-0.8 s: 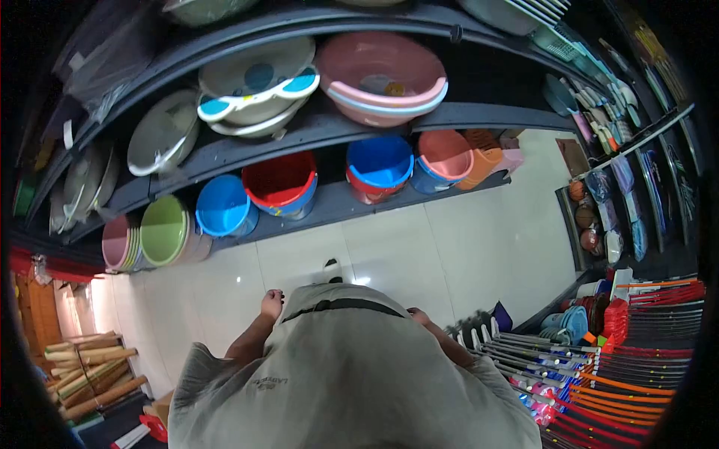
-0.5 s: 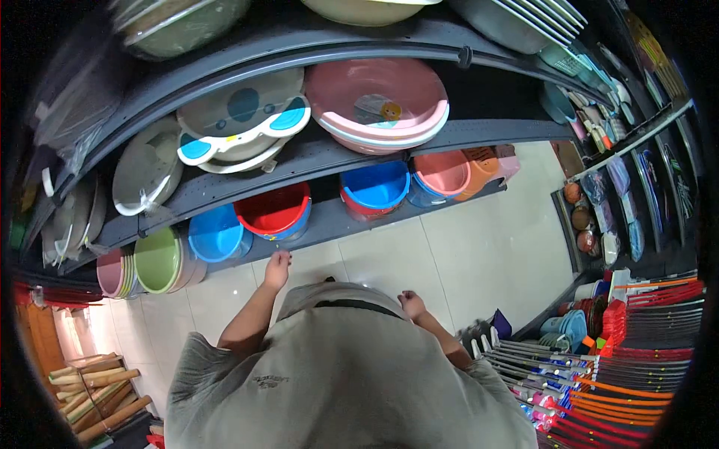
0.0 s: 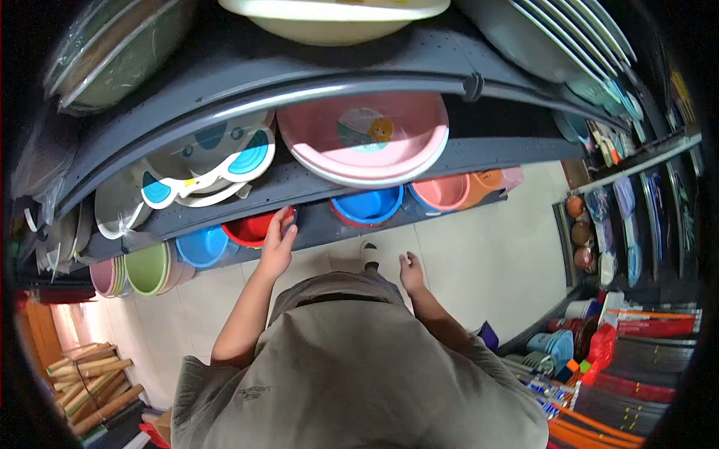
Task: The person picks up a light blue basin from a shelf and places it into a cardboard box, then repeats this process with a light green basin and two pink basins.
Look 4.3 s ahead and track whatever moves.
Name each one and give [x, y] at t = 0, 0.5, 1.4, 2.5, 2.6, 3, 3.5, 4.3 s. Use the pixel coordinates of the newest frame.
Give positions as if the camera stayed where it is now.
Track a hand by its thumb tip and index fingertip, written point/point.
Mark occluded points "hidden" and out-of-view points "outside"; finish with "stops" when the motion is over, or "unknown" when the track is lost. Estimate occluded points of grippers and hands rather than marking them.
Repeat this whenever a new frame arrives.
pink plastic basin with cartoon sticker: [363, 130] [363, 130] [386, 149] [382, 151] [383, 149] [381, 149] [386, 151] [431, 140]
left hand: [292, 227]/[285, 208] [323, 160]/[290, 146] unknown
right hand: [400, 256]/[407, 253] [453, 166]/[447, 166] [463, 132]/[462, 127] [442, 122]/[436, 112] [441, 122]/[435, 112] [439, 123]/[434, 111] [442, 118]/[438, 103] [503, 112]/[480, 100]

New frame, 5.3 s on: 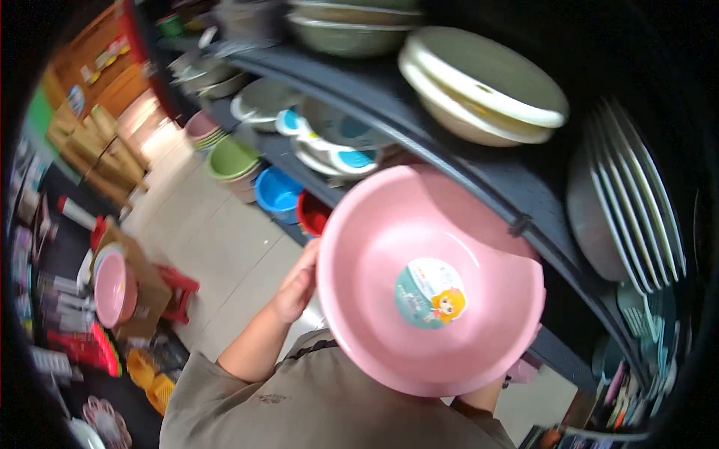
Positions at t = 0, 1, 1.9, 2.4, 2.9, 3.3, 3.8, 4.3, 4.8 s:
pink plastic basin with cartoon sticker: [430, 283] [202, 364] [148, 323] [114, 304] [92, 299] [106, 302] [119, 300] [115, 300] [110, 296]
left hand: [300, 272]/[335, 237] [216, 412]/[219, 398] [177, 366]/[180, 357] [136, 343]/[140, 336] [101, 327]/[103, 326] [121, 328]/[114, 335] [130, 330]/[132, 332] [125, 328]/[127, 329] [125, 322]/[128, 322]
right hand: [536, 323]/[526, 266] [248, 312]/[247, 294] [190, 269]/[186, 259] [148, 279]/[144, 274] [105, 294]/[108, 275] [116, 297]/[120, 286] [133, 302]/[142, 290] [179, 298]/[186, 283] [198, 308]/[205, 299]

